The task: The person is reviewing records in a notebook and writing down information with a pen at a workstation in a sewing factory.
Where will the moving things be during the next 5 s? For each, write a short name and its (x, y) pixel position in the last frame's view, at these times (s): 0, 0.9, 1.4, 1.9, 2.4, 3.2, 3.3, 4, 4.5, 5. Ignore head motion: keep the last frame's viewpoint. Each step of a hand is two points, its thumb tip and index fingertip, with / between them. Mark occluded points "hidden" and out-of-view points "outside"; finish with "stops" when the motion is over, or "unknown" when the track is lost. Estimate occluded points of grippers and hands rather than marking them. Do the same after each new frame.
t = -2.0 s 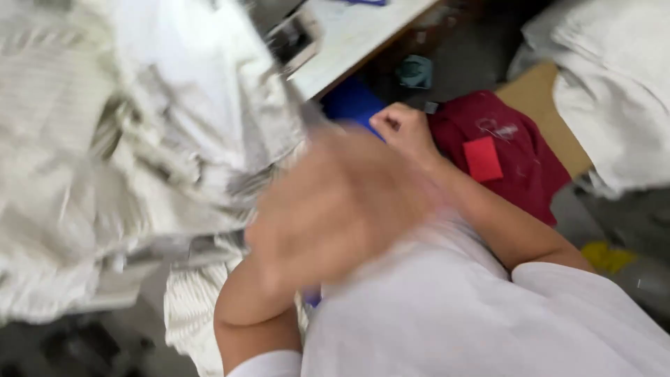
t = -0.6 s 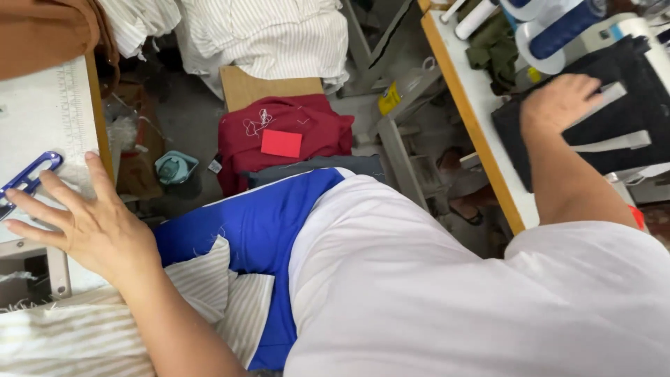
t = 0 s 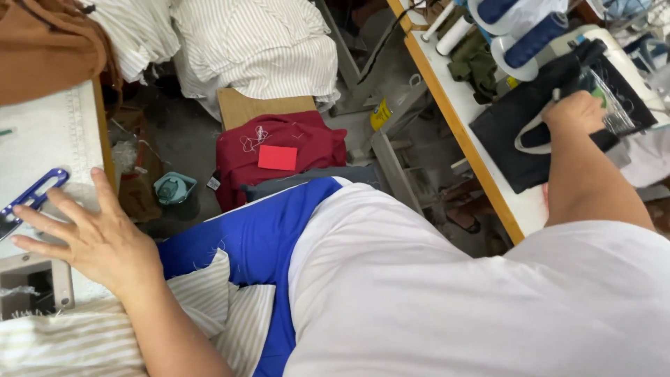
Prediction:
black insulated tote bag: (550, 117) (520, 138) (315, 117) (242, 109) (290, 128) (280, 129) (272, 128) (277, 137) (290, 155) (295, 143)
green-covered notebook: (601, 98) (579, 104) (475, 108) (373, 112) (274, 116) (268, 134) (278, 148) (223, 252) (241, 262) (205, 224)
left hand: (111, 229)/(88, 158) (123, 238)/(84, 174) (103, 228)/(80, 171) (77, 240)/(74, 172) (237, 144)/(227, 133) (278, 172)/(244, 148) (274, 164)/(256, 150) (220, 246)/(221, 233) (245, 241)/(234, 236) (220, 230)/(202, 220)
right hand: (550, 104)/(577, 104) (529, 115)/(516, 103) (349, 76)/(380, 68) (284, 95)/(286, 89) (302, 180)/(291, 171) (295, 135)/(274, 141) (306, 139)/(274, 152) (297, 129)/(293, 131) (283, 141)/(283, 142) (266, 114)/(269, 115)

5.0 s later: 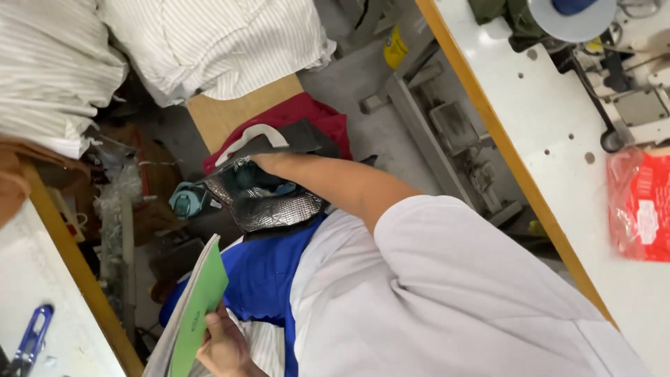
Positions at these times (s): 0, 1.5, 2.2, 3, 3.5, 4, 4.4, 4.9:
black insulated tote bag: (272, 180) (243, 177) stops
green-covered notebook: (194, 309) (255, 310) (248, 311) (205, 370) outside outside outside outside
gray and black pen: hidden (240, 237) (167, 273) (203, 290) (204, 358) (196, 314) (205, 338) outside
left hand: (209, 314)/(192, 302) (241, 334)/(238, 320) (245, 337)/(222, 345) outside outside outside outside outside
right hand: (231, 155)/(235, 154) (230, 245)/(261, 225) (130, 275)/(158, 316) (166, 328)/(164, 327) outside (176, 349)/(185, 337) (187, 372)/(191, 356) outside

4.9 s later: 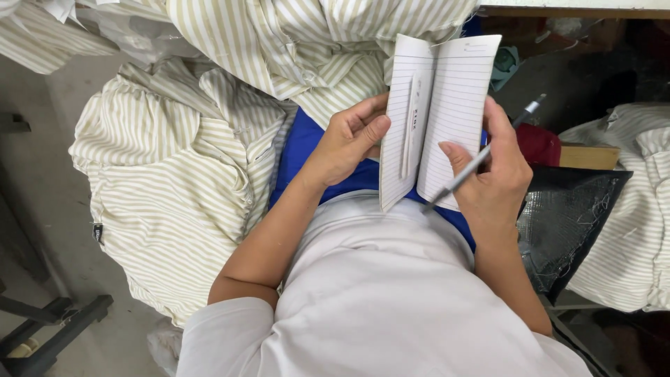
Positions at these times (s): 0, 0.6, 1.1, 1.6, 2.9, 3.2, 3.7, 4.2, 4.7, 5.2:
green-covered notebook: (434, 120) (436, 110) (428, 111) (427, 109) (436, 119) (450, 124) (471, 125) (454, 121) (453, 123) (465, 125)
gray and black pen: (484, 154) (451, 175) (481, 177) (459, 186) (528, 189) (507, 189) (493, 186) (524, 190) (505, 193) (491, 188)
left hand: (391, 117)/(400, 95) (409, 114)/(410, 84) (379, 120)/(392, 94) (426, 124)/(415, 107) (379, 120)/(381, 118) (412, 133)/(412, 131) (443, 148)/(445, 140) (400, 127)/(378, 92) (406, 117)/(409, 116) (451, 136)/(444, 135)
right hand: (447, 138)/(486, 104) (410, 151)/(440, 144) (452, 137)/(452, 147) (417, 157)/(427, 152) (498, 153)/(500, 162) (478, 152)/(485, 158) (457, 162)/(484, 143) (510, 145)/(510, 160) (488, 149)/(492, 164) (454, 151)/(481, 146)

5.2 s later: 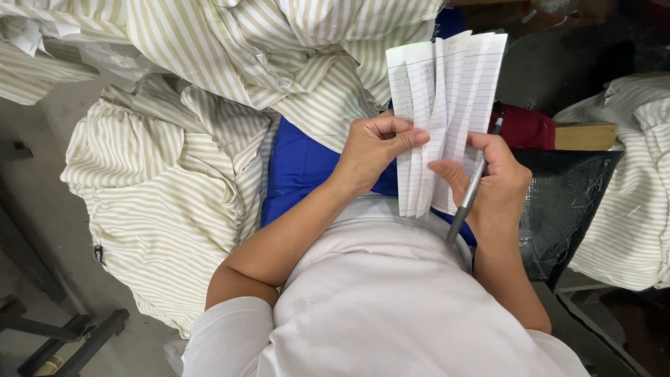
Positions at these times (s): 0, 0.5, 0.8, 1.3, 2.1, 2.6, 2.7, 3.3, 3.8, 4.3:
green-covered notebook: (442, 120) (428, 116) (427, 116) (424, 116) (408, 127) (424, 120) (425, 120) (436, 124) (432, 156) (451, 124)
gray and black pen: (474, 182) (526, 176) (537, 176) (544, 176) (467, 189) (536, 181) (542, 176) (579, 190) (547, 186) (616, 196)
left hand: (428, 134)/(423, 133) (364, 119)/(353, 127) (341, 115)/(329, 124) (334, 120)/(319, 84) (378, 106)/(376, 95) (331, 100)/(344, 103) (331, 100)/(344, 103) (347, 114)/(317, 87) (382, 136)/(392, 115) (346, 108)/(360, 82)
right hand: (434, 148)/(461, 141) (509, 132)/(507, 148) (521, 131)/(519, 144) (520, 129)/(521, 145) (442, 141)/(448, 156) (515, 127)/(524, 152) (519, 126)/(531, 143) (536, 140)/(560, 147) (493, 162)/(498, 142) (567, 148)/(585, 135)

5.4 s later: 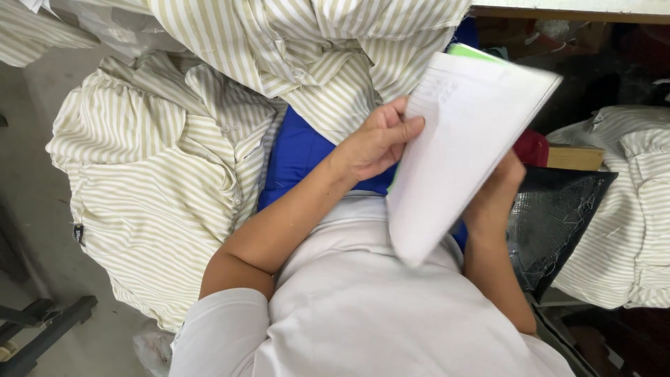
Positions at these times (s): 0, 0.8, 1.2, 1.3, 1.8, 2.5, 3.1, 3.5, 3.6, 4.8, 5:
green-covered notebook: (459, 147) (423, 123) (418, 124) (419, 123) (420, 123) stops
gray and black pen: hidden (459, 125) (468, 89) (472, 87) (455, 103) (454, 126) (445, 128) (444, 130) (442, 129) (444, 123) (440, 123)
left hand: (428, 122)/(435, 107) (404, 124)/(398, 92) (403, 125)/(398, 91) (403, 124)/(398, 93) (398, 102)/(403, 96) (396, 104)/(402, 106) stops
right hand: (481, 140)/(487, 125) (459, 102)/(471, 94) (467, 66)/(471, 73) (474, 63)/(476, 64) (433, 75)/(424, 73) (412, 106)/(410, 103) (406, 110)/(405, 109) (405, 110)/(404, 108) (405, 109)/(403, 108) (403, 105)/(403, 103) (400, 105)/(400, 105)

